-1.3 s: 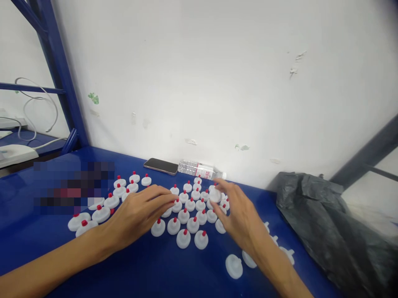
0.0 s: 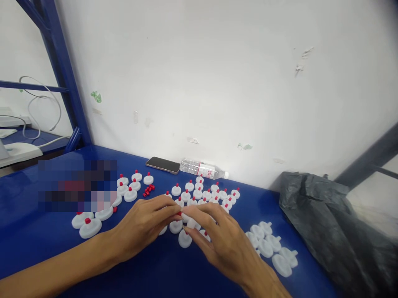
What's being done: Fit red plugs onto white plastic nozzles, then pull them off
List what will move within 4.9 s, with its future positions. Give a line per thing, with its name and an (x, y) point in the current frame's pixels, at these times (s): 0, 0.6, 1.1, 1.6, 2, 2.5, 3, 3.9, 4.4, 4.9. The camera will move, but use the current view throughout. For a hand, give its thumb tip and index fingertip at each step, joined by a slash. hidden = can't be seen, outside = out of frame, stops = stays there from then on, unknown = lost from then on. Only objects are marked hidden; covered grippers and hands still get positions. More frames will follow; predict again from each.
white plastic nozzle: (188, 217) (182, 195) (164, 189) stops
white plastic nozzle: (257, 232) (257, 232) (257, 232) (257, 232) (257, 232) (257, 231) (247, 219) (201, 213) (196, 218) (190, 222)
small red plug: (179, 214) (174, 193) (168, 187) (164, 183) stops
small red plug: hidden hidden hidden hidden hidden hidden hidden (184, 206) (189, 210) (178, 220)
left hand: (175, 216)/(181, 213) (172, 196)/(179, 191) (153, 189)/(166, 185) (152, 185)/(154, 185) (152, 187)/(152, 191) (157, 185)/(156, 188) (159, 185)/(162, 184) (175, 214)/(187, 207) (177, 219)/(190, 211) (168, 220)/(181, 225)
right hand: (192, 226)/(184, 209) (202, 212)/(199, 194) (244, 185)/(239, 180) (249, 184)/(245, 184) (250, 206)/(254, 214) (258, 228)/(253, 227) (248, 215)/(244, 213) (200, 217)/(197, 201) (191, 224)/(190, 205) (187, 232)/(181, 210)

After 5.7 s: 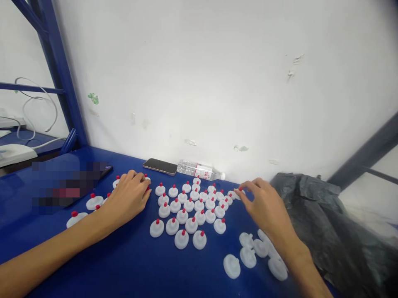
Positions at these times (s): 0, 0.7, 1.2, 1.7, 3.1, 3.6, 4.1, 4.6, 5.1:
white plastic nozzle: (239, 194) (233, 209) stops
white plastic nozzle: (262, 235) (262, 235) (258, 229) (216, 194) (180, 218) (218, 191) (249, 200) (239, 205) (239, 205)
small red plug: (241, 189) (236, 205) stops
small red plug: hidden hidden (154, 186) (171, 191) (171, 221) (210, 189) (249, 191) (243, 200) (243, 200)
left hand: (149, 187)/(149, 185) (150, 189)/(149, 193) (154, 188)/(155, 190) (167, 198)/(174, 194) (164, 220)/(174, 224) (157, 188)/(159, 188) (151, 191)/(149, 192) (154, 190)/(153, 193) (159, 192)/(158, 194)
right hand: (239, 190)/(241, 191) (253, 203)/(261, 214) (257, 222)/(253, 216) (218, 198)/(217, 184) (185, 235)/(177, 234) (219, 199)/(210, 188) (247, 194)/(248, 196) (245, 203)/(246, 207) (248, 234)/(239, 227)

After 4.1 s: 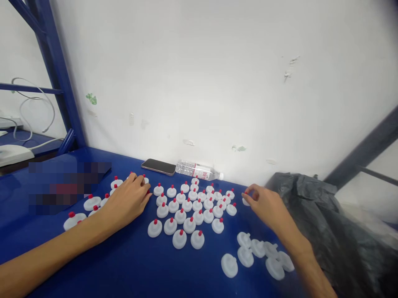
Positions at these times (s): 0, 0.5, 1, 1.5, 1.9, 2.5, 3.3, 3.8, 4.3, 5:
white plastic nozzle: (246, 199) (236, 205) stops
white plastic nozzle: (244, 239) (244, 239) (243, 236) (234, 213) (226, 203) (192, 228) (192, 228) (188, 220) (182, 227) (179, 228)
small red plug: (247, 191) (240, 200) stops
small red plug: hidden hidden hidden (157, 192) hidden hidden hidden (176, 216) (175, 218) (173, 220)
left hand: (149, 191)/(148, 192) (152, 190)/(151, 193) (158, 192)/(156, 194) (158, 194)/(158, 196) (161, 198)/(164, 200) (170, 233)/(184, 228) (169, 230)/(184, 227) (171, 218)/(180, 217) unknown
right hand: (245, 194)/(246, 196) (242, 203)/(244, 207) (245, 234)/(237, 227) (235, 216)/(230, 210) (223, 203)/(221, 201) (181, 235)/(190, 222) (177, 239)/(188, 219) (188, 229)/(184, 212) (184, 236)/(177, 228) (187, 242)/(175, 233)

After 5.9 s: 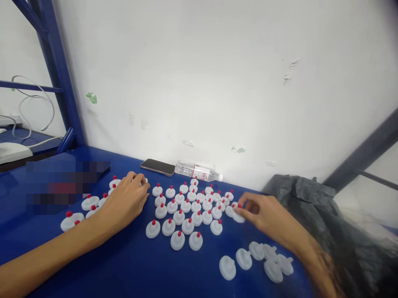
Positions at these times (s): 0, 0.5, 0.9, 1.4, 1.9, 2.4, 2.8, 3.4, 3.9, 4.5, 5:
white plastic nozzle: (238, 216) (229, 221) stops
white plastic nozzle: (244, 259) (244, 259) (240, 257) (235, 248) (224, 231) (216, 242) (209, 230) (188, 228) (184, 226) (183, 223) (221, 215)
small red plug: (240, 206) (232, 217) stops
small red plug: hidden hidden hidden (160, 193) hidden hidden hidden hidden (179, 221) (201, 216) (218, 211)
left hand: (146, 191)/(146, 191) (142, 192)/(143, 195) (145, 194)/(149, 196) (158, 193)/(162, 193) (161, 197)/(168, 195) (162, 199)/(170, 198) (164, 202)/(171, 200) (168, 228)/(187, 224) (171, 224)/(179, 223) (171, 220)/(178, 225) (147, 188)/(145, 188)
right hand: (236, 207)/(240, 210) (243, 243)/(240, 231) (248, 270)/(237, 251) (241, 254)/(235, 245) (231, 225)/(229, 230) (222, 251)/(216, 237) (210, 239)/(208, 228) (189, 236)/(183, 219) (182, 237)/(180, 215) (191, 229)/(177, 213) (213, 213)/(214, 211)

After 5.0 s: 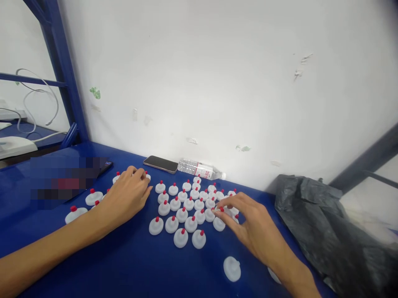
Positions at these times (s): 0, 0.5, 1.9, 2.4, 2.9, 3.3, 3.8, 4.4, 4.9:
white plastic nozzle: (226, 214) (211, 232) hidden hidden hidden (210, 232) stops
white plastic nozzle: (232, 268) (232, 268) (192, 225) (190, 223) (196, 233) (238, 199) (250, 216) (243, 216) (243, 216)
white plastic nozzle: (262, 251) (262, 251) (262, 251) (262, 251) (262, 251) (262, 251) (262, 251) (262, 251) (261, 241)
small red plug: (222, 209) hidden hidden hidden hidden (213, 226) stops
small red plug: hidden hidden hidden (179, 220) (175, 227) (230, 194) (253, 209) (246, 211) (246, 211)
left hand: (150, 184)/(149, 184) (147, 188)/(146, 191) (171, 226)/(190, 224) (173, 222)/(186, 220) (169, 228)/(177, 238) (158, 187)/(162, 188) (148, 190)/(148, 189) (147, 188)/(150, 192) (152, 178)/(154, 179)
right hand: (218, 212)/(219, 210) (214, 224)/(214, 224) (191, 234)/(189, 216) (187, 238)/(186, 214) (181, 241)/(173, 219) (232, 200)/(230, 194) (247, 209)/(250, 212) (272, 259)/(259, 240) (264, 246)/(252, 235)

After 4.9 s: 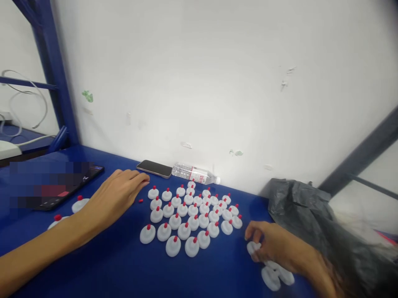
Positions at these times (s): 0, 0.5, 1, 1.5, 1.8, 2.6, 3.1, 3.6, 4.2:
white plastic nozzle: (253, 248) (227, 211) (183, 237) (181, 235) (180, 237) (176, 245) (198, 216) (248, 206) (245, 214)
small red plug: hidden hidden hidden hidden (172, 239) (165, 243) (189, 212) (252, 202) (248, 209)
left hand: (144, 184)/(146, 185) (154, 196)/(162, 191) (161, 239)/(185, 235) (167, 235)/(181, 231) (161, 237)/(168, 248) (158, 241)/(159, 257) (161, 218)/(172, 220) (143, 192)/(147, 192) (139, 196)/(141, 198)
right hand: (257, 252)/(246, 241) (228, 213)/(223, 205) (184, 245)/(179, 216) (185, 243)/(178, 224) (179, 250)/(173, 239) (180, 259)/(168, 251) (203, 223)/(190, 208) (251, 203)/(253, 204) (258, 227)/(264, 231)

